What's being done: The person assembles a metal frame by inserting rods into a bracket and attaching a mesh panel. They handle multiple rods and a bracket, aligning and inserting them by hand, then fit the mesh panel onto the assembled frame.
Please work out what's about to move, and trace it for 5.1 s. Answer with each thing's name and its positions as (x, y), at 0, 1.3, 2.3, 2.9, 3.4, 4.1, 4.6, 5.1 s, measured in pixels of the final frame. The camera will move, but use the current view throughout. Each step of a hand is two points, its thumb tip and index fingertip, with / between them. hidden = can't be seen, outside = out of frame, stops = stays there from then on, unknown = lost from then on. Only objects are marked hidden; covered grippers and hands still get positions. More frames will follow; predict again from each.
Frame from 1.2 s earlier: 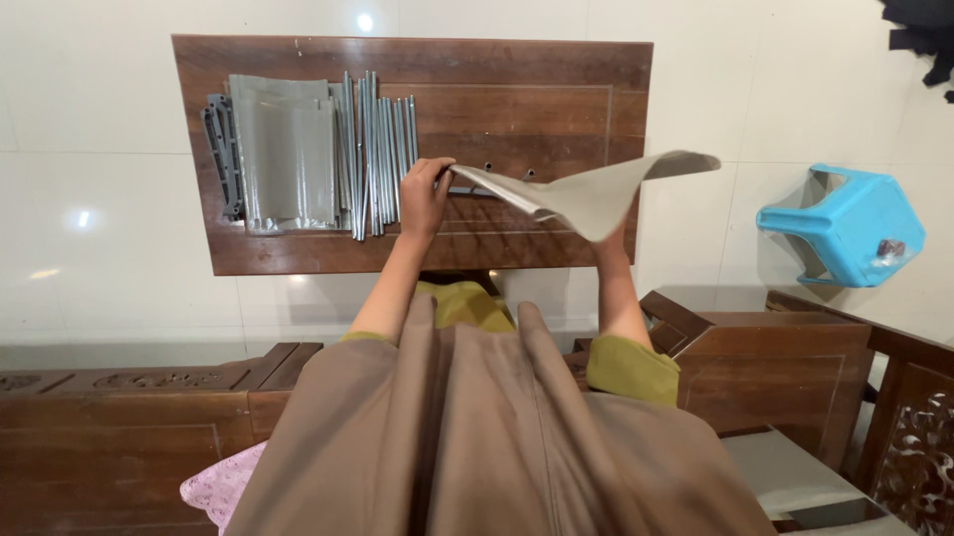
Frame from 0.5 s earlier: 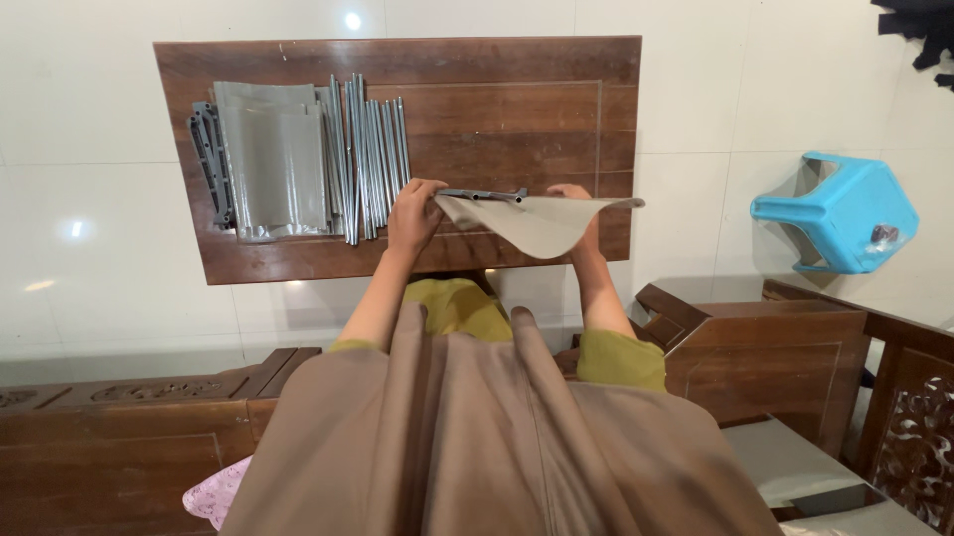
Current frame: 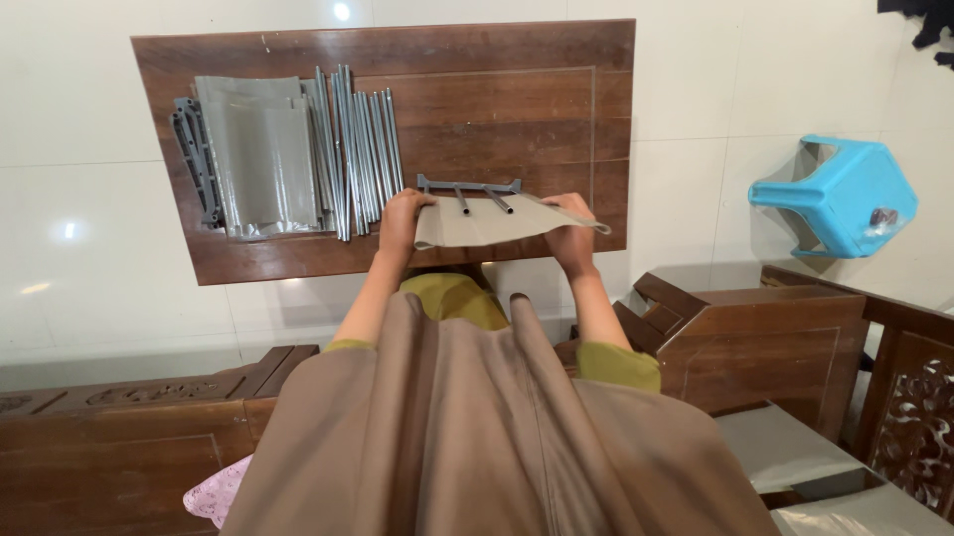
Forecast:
gray plastic bracket: (198, 162) (198, 162) (198, 162) (198, 162) (198, 162) (180, 176) (140, 223) (242, 194)
left hand: (425, 207)/(434, 199) (427, 207)/(424, 197) (425, 237)/(402, 211) (216, 263)/(215, 257) (153, 238)/(151, 235) (153, 246)/(155, 239) (125, 263)/(92, 234) (216, 221)/(220, 204)
right hand: (542, 209)/(543, 203) (529, 217)/(533, 204) (465, 253)/(466, 248) (260, 249)/(267, 243) (206, 236)/(212, 230) (207, 233)/(203, 229) (150, 210)/(158, 213) (301, 240)/(306, 233)

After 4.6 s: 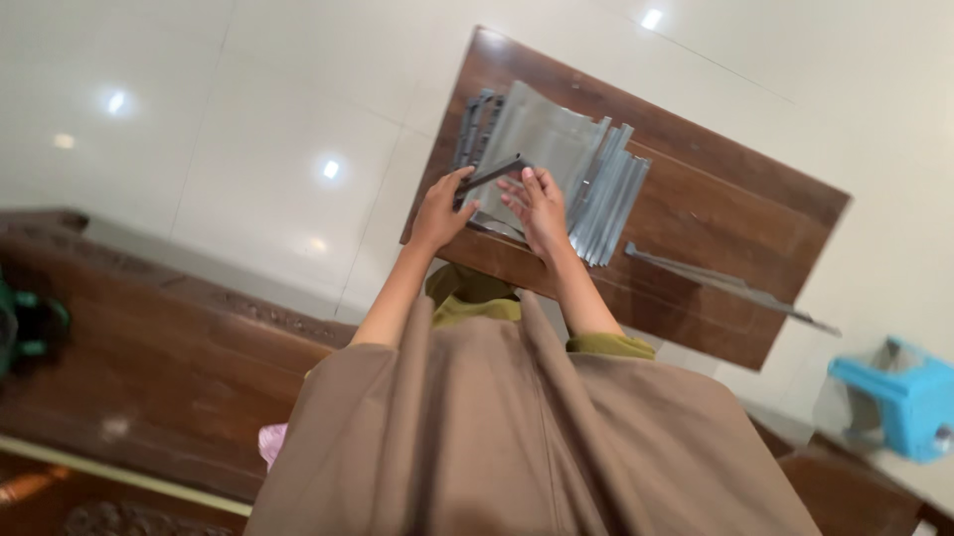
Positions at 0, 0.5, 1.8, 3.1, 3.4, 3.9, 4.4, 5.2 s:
gray fabric panel with edge rods: (727, 286) (727, 286) (727, 286) (848, 336) (897, 362) (859, 353) (779, 299) (735, 244)
gray plastic bracket with two rods: (666, 264) (666, 264) hidden (835, 373) (896, 396) (846, 399) hidden hidden
gray plastic bracket: (489, 176) (621, 194) (748, 280) (860, 290) (910, 284) (924, 296) (773, 267) (759, 270)
left hand: (475, 205)/(468, 170) (654, 214)/(646, 200) (732, 273)/(719, 273) (882, 312)/(897, 289) outside outside (847, 299)/(903, 296) (787, 279)/(792, 277)
right hand: (528, 172)/(523, 175) (668, 253)/(662, 248) (833, 306)/(814, 302) (907, 322)/(931, 322) outside outside (841, 307)/(853, 289) (843, 303)/(858, 285)

